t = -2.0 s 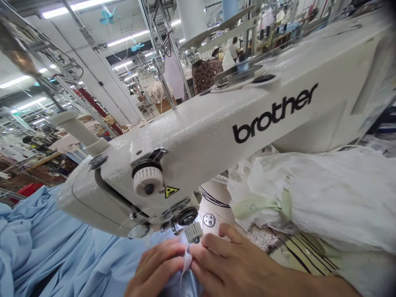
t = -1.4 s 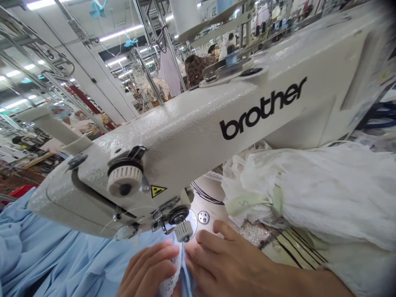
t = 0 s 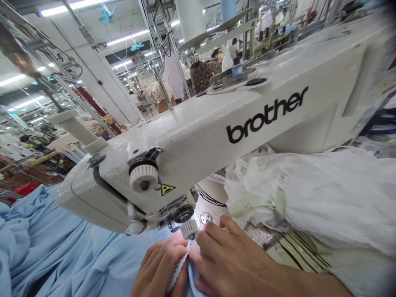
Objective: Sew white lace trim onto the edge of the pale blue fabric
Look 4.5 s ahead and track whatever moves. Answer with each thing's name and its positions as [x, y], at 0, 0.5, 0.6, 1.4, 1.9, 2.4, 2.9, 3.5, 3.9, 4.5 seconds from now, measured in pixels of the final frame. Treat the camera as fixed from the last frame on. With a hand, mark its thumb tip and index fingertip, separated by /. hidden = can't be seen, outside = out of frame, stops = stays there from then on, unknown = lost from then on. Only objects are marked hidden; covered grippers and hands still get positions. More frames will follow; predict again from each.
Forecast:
pale blue fabric: [105, 264] [104, 264] [103, 265] [102, 265] [101, 264] [100, 266] [100, 265] [102, 284] [102, 284] [106, 281]
white lace trim strip: [178, 269] [175, 264] [175, 265] [177, 264] [177, 263] [178, 264] [172, 263] [180, 289] [172, 276] [181, 270]
left hand: [179, 260]/[187, 253] [179, 257]/[184, 248] [178, 258]/[184, 251] [179, 258]/[185, 249] [179, 257]/[186, 250] [180, 260]/[186, 254] [178, 257]/[183, 248] outside/[183, 276] [170, 294]/[172, 274] outside/[177, 276]
right hand: [192, 271]/[198, 255] [194, 264]/[197, 259] [195, 265]/[199, 260] [192, 272]/[196, 253] [194, 274]/[197, 257] [194, 278]/[199, 260] [203, 271]/[200, 263] outside [209, 258]/[210, 263] [211, 289]/[205, 286]

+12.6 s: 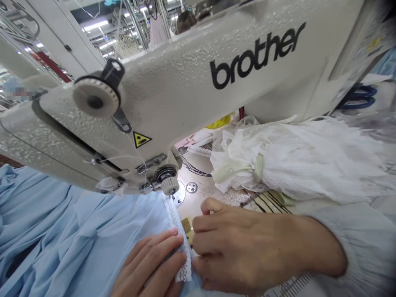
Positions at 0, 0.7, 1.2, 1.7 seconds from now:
pale blue fabric: [99, 239] [96, 243] [96, 246] [95, 248]
left hand: [172, 265]/[185, 256] [180, 264]/[188, 261] [178, 264]/[190, 271] [181, 266]/[191, 270]
right hand: [198, 271]/[217, 267] [196, 279]/[211, 280] [199, 275]/[217, 278] [205, 294]/[217, 293]

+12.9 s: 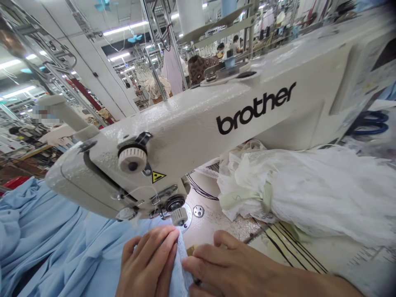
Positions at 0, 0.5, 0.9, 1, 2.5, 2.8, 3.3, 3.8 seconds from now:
white lace trim strip: [180, 257] [180, 260] [178, 260] [179, 261] [179, 252] [179, 251] [176, 242] [179, 242]
left hand: [166, 252]/[177, 233] [167, 249]/[177, 234] [167, 255]/[178, 235] [168, 255]/[178, 233] [163, 248]/[176, 234] [164, 248]/[177, 232] [164, 236]/[171, 221] [163, 251]/[174, 233]
right hand: outside/[201, 291] [201, 288]/[205, 279] [202, 289]/[202, 278] [203, 289]/[205, 278] outside/[196, 266] outside/[195, 263] [192, 290]/[188, 249] [193, 291]/[189, 247]

